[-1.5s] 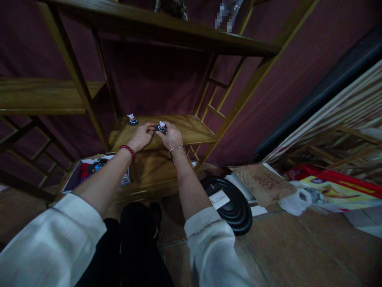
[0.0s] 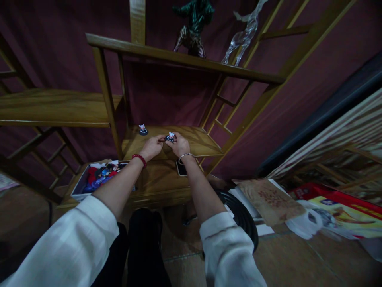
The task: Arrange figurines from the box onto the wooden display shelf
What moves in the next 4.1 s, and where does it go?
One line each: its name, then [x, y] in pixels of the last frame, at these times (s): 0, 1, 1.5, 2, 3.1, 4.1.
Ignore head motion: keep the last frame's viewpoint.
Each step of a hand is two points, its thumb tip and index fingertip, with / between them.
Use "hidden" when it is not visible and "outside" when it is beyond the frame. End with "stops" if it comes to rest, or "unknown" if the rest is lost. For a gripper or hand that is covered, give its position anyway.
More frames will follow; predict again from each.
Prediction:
white cat figurine on dark round base: [171, 138] [164, 128] [162, 128] hidden [158, 128] [158, 128]
left hand: [161, 144]/[167, 137] [169, 146]/[162, 134] [170, 145]/[162, 135] [168, 143]/[163, 135] [165, 141]/[159, 133] [165, 141]/[159, 133]
right hand: [166, 141]/[170, 133] [162, 132]/[164, 123] [159, 131]/[163, 122] unknown

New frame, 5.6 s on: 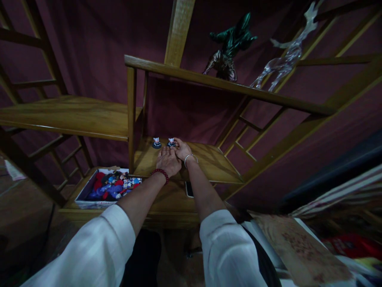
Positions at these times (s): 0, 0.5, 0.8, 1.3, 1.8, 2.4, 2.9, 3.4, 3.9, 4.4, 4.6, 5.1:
left hand: [178, 159]/[172, 149] [178, 159]/[173, 149] [179, 159]/[173, 149] [179, 159]/[172, 149] [178, 159]/[173, 149] [178, 159]/[174, 151] [178, 159]/[174, 151] [178, 159]/[174, 151] [178, 159]/[174, 150] [178, 160]/[174, 152] [177, 160]/[175, 154] [178, 165]/[177, 160]
right hand: [172, 148]/[171, 139] [172, 148]/[172, 139] [172, 148]/[172, 139] [172, 148]/[172, 139] [172, 148]/[172, 139] [173, 149]/[172, 140] [174, 148]/[173, 141] [174, 148]/[173, 143] [175, 148]/[173, 141] [175, 146]/[175, 140] [177, 146]/[179, 141] [180, 155]/[181, 148]

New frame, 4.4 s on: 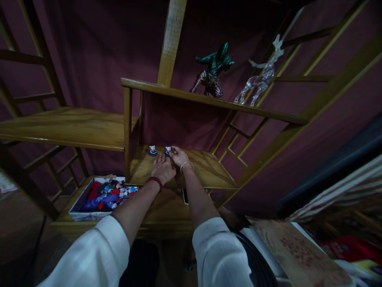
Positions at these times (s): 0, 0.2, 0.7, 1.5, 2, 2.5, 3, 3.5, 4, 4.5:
left hand: [173, 167]/[170, 160] [172, 167]/[170, 161] [173, 173]/[172, 167] [161, 212]/[165, 189] unknown
right hand: [170, 154]/[170, 148] [172, 154]/[175, 148] [175, 162]/[176, 155] [168, 193]/[171, 180] [131, 249]/[130, 237] [107, 251]/[105, 249] [114, 210]/[111, 207] [112, 207]/[110, 207] [113, 203]/[114, 205] [113, 203]/[114, 203]

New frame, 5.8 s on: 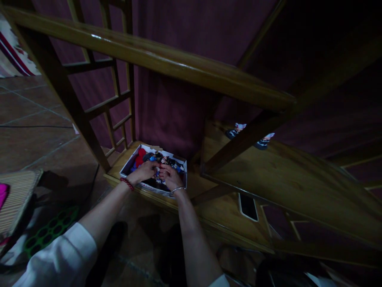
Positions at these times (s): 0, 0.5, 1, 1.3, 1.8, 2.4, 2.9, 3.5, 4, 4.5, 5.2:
left hand: [158, 170]/[162, 170] [155, 171]/[159, 172] [157, 173]/[160, 172] [158, 172]/[160, 172] [159, 169]/[161, 168] [161, 174]/[161, 171] [159, 178]/[168, 172] [155, 175]/[163, 172] [144, 170]/[151, 163] [138, 165]/[144, 159] [141, 150]/[145, 151]
right hand: [163, 172]/[159, 166] [165, 172]/[160, 167] [165, 174]/[163, 169] [165, 175]/[162, 170] [165, 175]/[163, 170] [168, 174]/[164, 169] [168, 174]/[165, 169] [168, 176]/[164, 172] [172, 174]/[167, 169] [173, 175]/[169, 170] [179, 170]/[177, 161]

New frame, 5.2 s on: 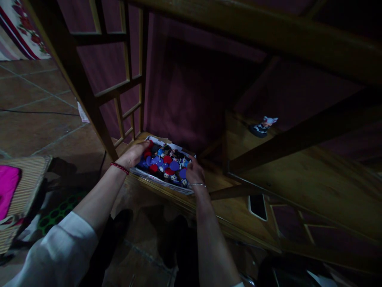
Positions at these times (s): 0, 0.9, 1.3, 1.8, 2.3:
left hand: [151, 142]/[155, 143] [161, 151]/[159, 149] [158, 154]/[159, 151] stops

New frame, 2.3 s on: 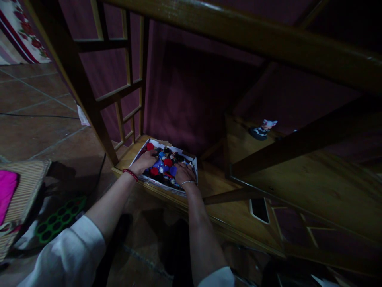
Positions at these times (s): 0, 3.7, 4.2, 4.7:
small black and white figurine: hidden [184, 168] [187, 166] [190, 162]
right hand: [178, 172]/[173, 167] [184, 173]/[183, 164] [185, 169]/[185, 160] [189, 166]/[189, 156]

